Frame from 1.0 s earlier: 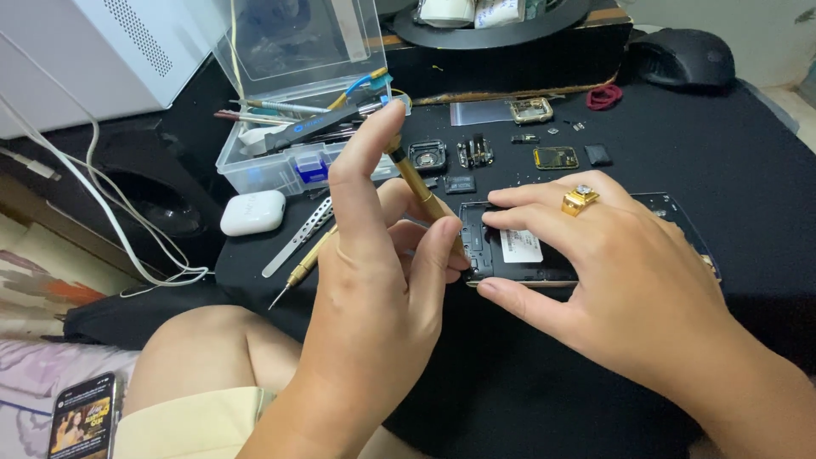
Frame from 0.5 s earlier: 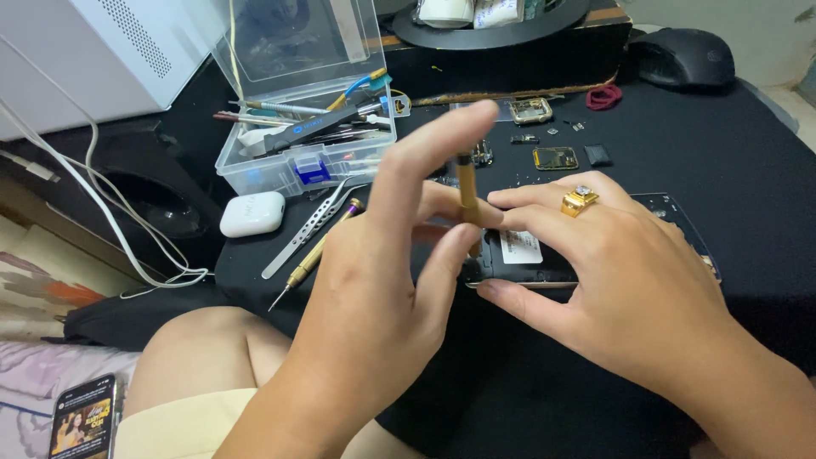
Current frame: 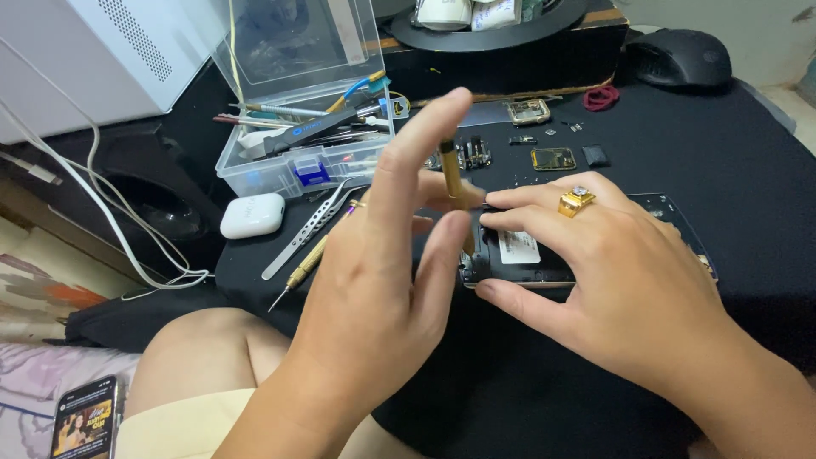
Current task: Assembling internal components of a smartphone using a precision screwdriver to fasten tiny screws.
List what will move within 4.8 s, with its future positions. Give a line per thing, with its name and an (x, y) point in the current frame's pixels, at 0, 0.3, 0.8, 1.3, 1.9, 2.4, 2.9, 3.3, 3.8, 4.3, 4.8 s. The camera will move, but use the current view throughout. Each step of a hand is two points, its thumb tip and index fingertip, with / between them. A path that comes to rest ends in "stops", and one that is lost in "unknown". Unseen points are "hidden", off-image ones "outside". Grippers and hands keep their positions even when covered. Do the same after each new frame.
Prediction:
gold precision screwdriver with black collar: (455, 194) (453, 198) (445, 195) (413, 133) (375, 133) (423, 202) (443, 206) (454, 200) (446, 200) (423, 186) (414, 134)
left hand: (457, 225)/(445, 94) (458, 230)/(436, 100) (464, 223)/(414, 90) (432, 148)/(413, 117) (406, 143)/(369, 92) (444, 217)/(383, 109) (448, 229)/(429, 105) (445, 233)/(449, 101) (445, 236)/(430, 100) (441, 207)/(374, 76) (431, 149)/(412, 117)

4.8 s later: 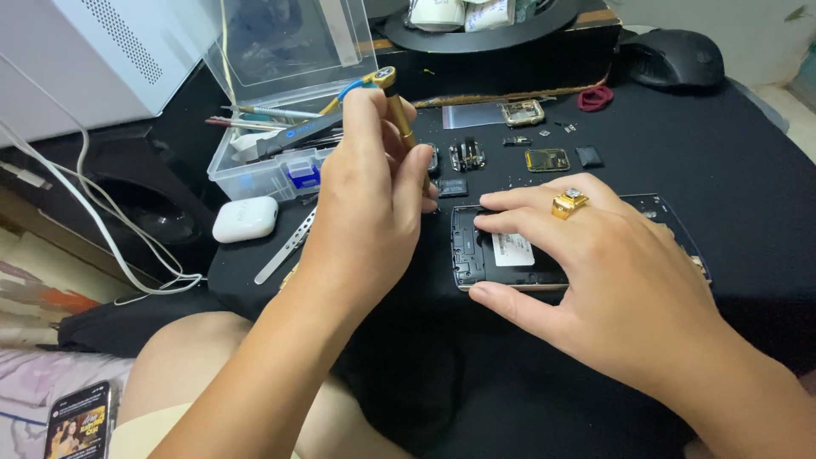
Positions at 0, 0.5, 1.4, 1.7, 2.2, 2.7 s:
gold precision screwdriver with black collar: (407, 136) (399, 130) (471, 156) (469, 154) (462, 158) (411, 138)
left hand: (424, 151)/(404, 120) (417, 144)/(384, 78) (482, 179)/(471, 62) (474, 177)/(465, 62) (468, 180)/(446, 60) (417, 158)/(363, 51)

